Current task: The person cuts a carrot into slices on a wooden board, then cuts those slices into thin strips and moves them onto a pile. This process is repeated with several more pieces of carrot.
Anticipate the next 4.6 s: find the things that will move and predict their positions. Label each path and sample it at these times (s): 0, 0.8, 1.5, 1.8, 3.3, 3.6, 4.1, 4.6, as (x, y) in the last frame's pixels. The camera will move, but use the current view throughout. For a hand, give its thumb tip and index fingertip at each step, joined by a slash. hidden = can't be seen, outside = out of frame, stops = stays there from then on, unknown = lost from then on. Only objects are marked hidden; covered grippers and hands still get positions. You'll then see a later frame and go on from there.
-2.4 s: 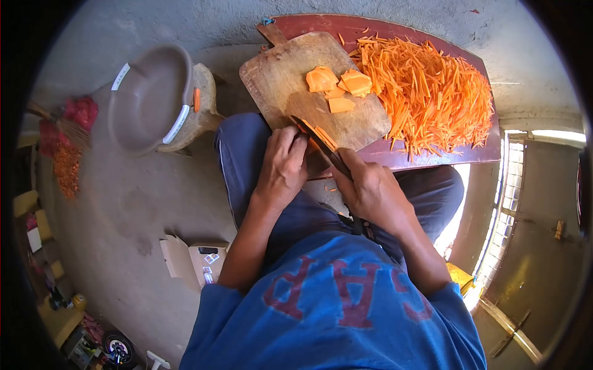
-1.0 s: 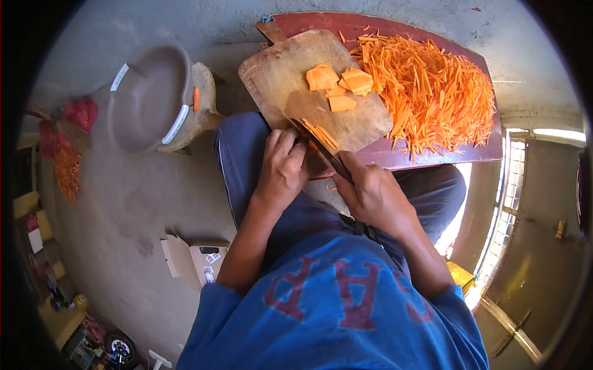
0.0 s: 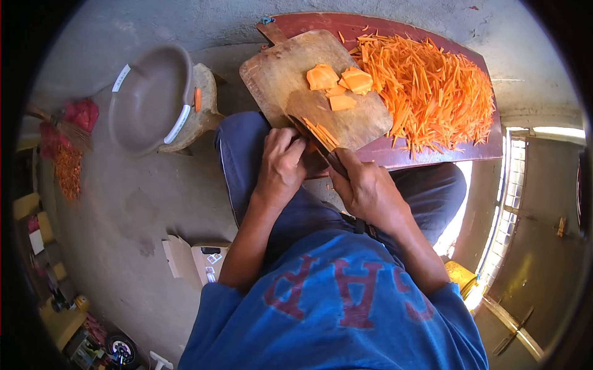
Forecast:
large dark kitchen knife: (324, 152) (328, 159) (326, 160) (342, 151) (436, 105) (435, 107) (434, 112) (436, 125)
small bunch of carrot strips: (319, 138) (318, 136) (318, 135) (312, 137) (415, 74) hidden hidden hidden
left hand: (297, 152)/(304, 141) (305, 155)/(306, 146) (301, 157)/(307, 150) (301, 149)/(305, 140) (404, 75)/(402, 57) (404, 79)/(398, 47) (398, 79)/(401, 46) (416, 92)/(424, 66)
right hand: (333, 176)/(337, 160) (335, 182)/(339, 167) (335, 186)/(339, 173) (355, 176)/(356, 168) (437, 121)/(436, 114) (436, 125)/(434, 117) (431, 139)/(439, 120) (433, 153)/(435, 135)

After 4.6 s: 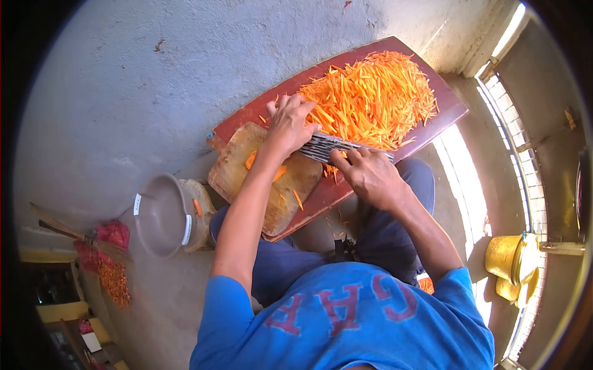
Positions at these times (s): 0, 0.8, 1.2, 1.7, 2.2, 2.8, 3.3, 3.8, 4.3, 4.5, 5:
large dark kitchen knife: (335, 148) (318, 184) (312, 182) (312, 188) (312, 192) (286, 202) (284, 199) (284, 200) stops
stack of broad carrot slices: (253, 160) (257, 162) (256, 160) (259, 159) (257, 160) (257, 199) (260, 201) stops
left hand: (319, 129)/(314, 105) (261, 171)/(257, 159) (256, 169)/(252, 148) (262, 169)/(257, 151) (260, 165)/(255, 151) (263, 209)/(251, 189) (263, 210)/(253, 195) (260, 205)/(252, 192) (265, 208)/(255, 197) stops
right hand: (349, 170)/(339, 156) (329, 195)/(331, 186) (324, 195)/(324, 192) (324, 202)/(321, 193) (324, 208)/(326, 201) (295, 215)/(295, 204) (290, 211)/(290, 199) stops

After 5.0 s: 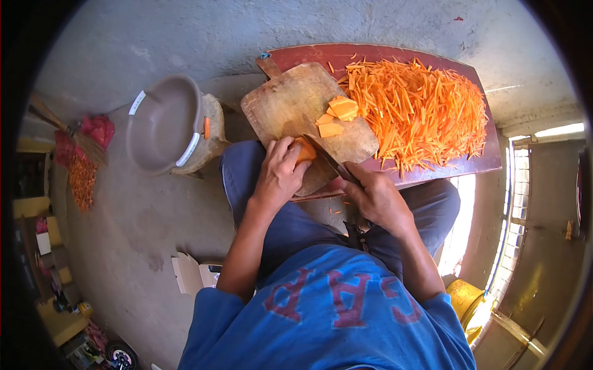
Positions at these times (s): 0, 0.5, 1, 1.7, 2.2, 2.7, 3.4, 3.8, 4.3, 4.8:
large dark kitchen knife: (335, 165) (333, 167) (332, 169) (333, 171) (322, 155) (327, 167) (314, 154) (313, 151) (319, 164) (306, 151)
left hand: (305, 163)/(300, 144) (305, 161)/(304, 146) (305, 161)/(306, 149) (304, 167)/(312, 149) (302, 167)/(309, 149) (299, 169)/(307, 150) (303, 167)/(308, 151) (299, 167)/(305, 153) stops
right hand: (343, 185)/(347, 173) (342, 187)/(344, 172) (337, 190)/(342, 178) (339, 193)/(341, 174) (329, 179)/(336, 170) (331, 186)/(335, 176) (321, 175)/(326, 166) (319, 174)/(325, 167) (323, 183)/(330, 174) (311, 171)/(317, 162)

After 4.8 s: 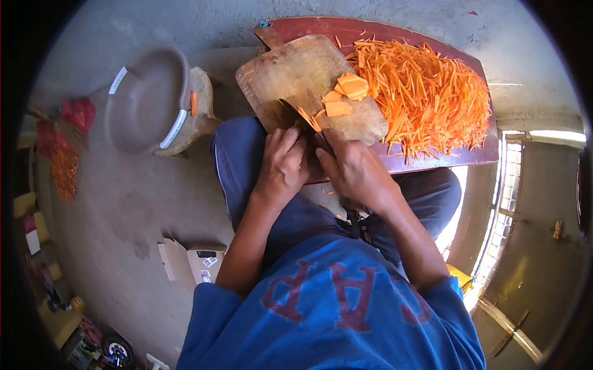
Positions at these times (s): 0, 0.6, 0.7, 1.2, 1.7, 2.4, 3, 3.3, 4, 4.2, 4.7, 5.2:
large dark kitchen knife: (314, 132) (317, 140) (310, 129) (320, 141) (318, 142) (315, 140) (319, 147) (312, 144) (312, 147) (311, 150) (325, 158) (316, 155)
left hand: (301, 152)/(309, 135) (304, 148)/(308, 137) (305, 148)/(309, 137) (300, 151)/(307, 138) (298, 150)/(305, 140) (297, 154)/(305, 141) (294, 151)/(303, 141) (298, 155)/(302, 141) (296, 157)/(298, 150) (296, 161)/(297, 154) (298, 157)/(304, 145) (297, 160)/(304, 146)
right hand: (320, 155)/(326, 144) (323, 163)/(333, 156) (319, 150)/(327, 144) (327, 167)/(335, 160) (326, 166)/(332, 155) (323, 164)/(328, 154) (328, 171)/(334, 160) (323, 167)/(329, 157) (321, 172)/(325, 157) (321, 176)/(325, 161) (335, 187)/(340, 173) (325, 180)/(334, 170)

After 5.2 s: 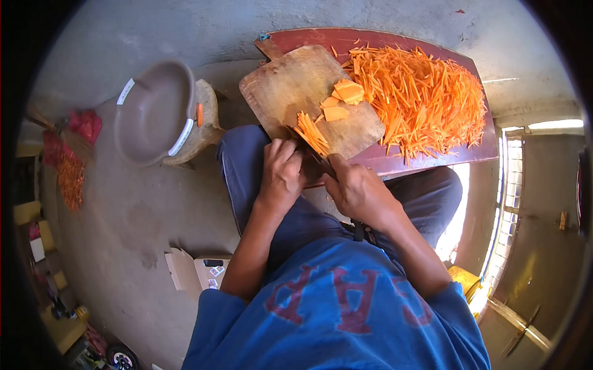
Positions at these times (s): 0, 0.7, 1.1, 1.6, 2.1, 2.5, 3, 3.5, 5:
large dark kitchen knife: (317, 156) (326, 164) (324, 167) (318, 163) (336, 159) (352, 157) (346, 155) (434, 107) (386, 143)
stack of broad carrot slices: (311, 135) (310, 135) (311, 135) (311, 135) (306, 137) (312, 137) (324, 116) (408, 82) hidden
left hand: (300, 163)/(306, 149) (301, 164)/(304, 154) (296, 166)/(303, 153) (297, 166)/(301, 155) (299, 154)/(299, 143) (307, 149)/(297, 124) (320, 135)/(318, 112) (402, 86)/(403, 74) (322, 119)/(319, 97)
right hand: (326, 180)/(334, 170) (336, 189)/(343, 178) (331, 190)/(338, 179) (327, 186)/(333, 176) (348, 175)/(348, 173) (368, 160)/(359, 173) (357, 151)/(346, 162) (439, 119)/(435, 128) (395, 156)/(393, 166)

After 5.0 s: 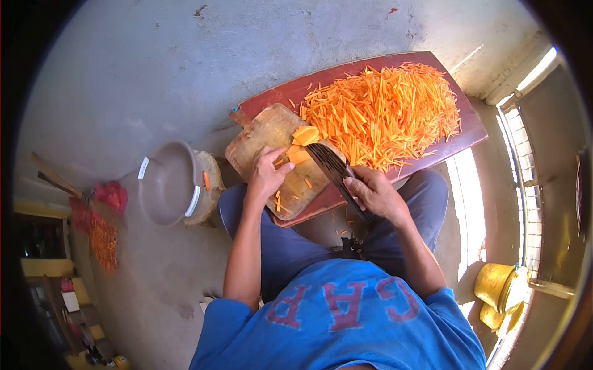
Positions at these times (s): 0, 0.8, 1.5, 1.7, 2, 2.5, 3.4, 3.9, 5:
large dark kitchen knife: (335, 170) (307, 205) (327, 171) (294, 184) (348, 164) (314, 181) (299, 182) (299, 182) (286, 178)
small flat carrot slices: (296, 155) (283, 149) (263, 155) (258, 159) (274, 168) (279, 174) (282, 178) stops
left hand: (291, 165)/(284, 148) (285, 154)/(285, 147) (266, 159)/(264, 152) (261, 163)/(259, 156) (277, 171)/(276, 164) (283, 179)/(278, 167) (282, 185)/(280, 176) (282, 186)/(281, 174) (277, 185)/(280, 175)
right hand: (346, 179)/(349, 188) (318, 219)/(317, 212) (335, 179)/(339, 180) (299, 187)/(303, 192) (354, 171)/(359, 179) (318, 191)/(321, 194) (303, 195)/(303, 185) (303, 192)/(303, 177) (292, 193)/(291, 179)

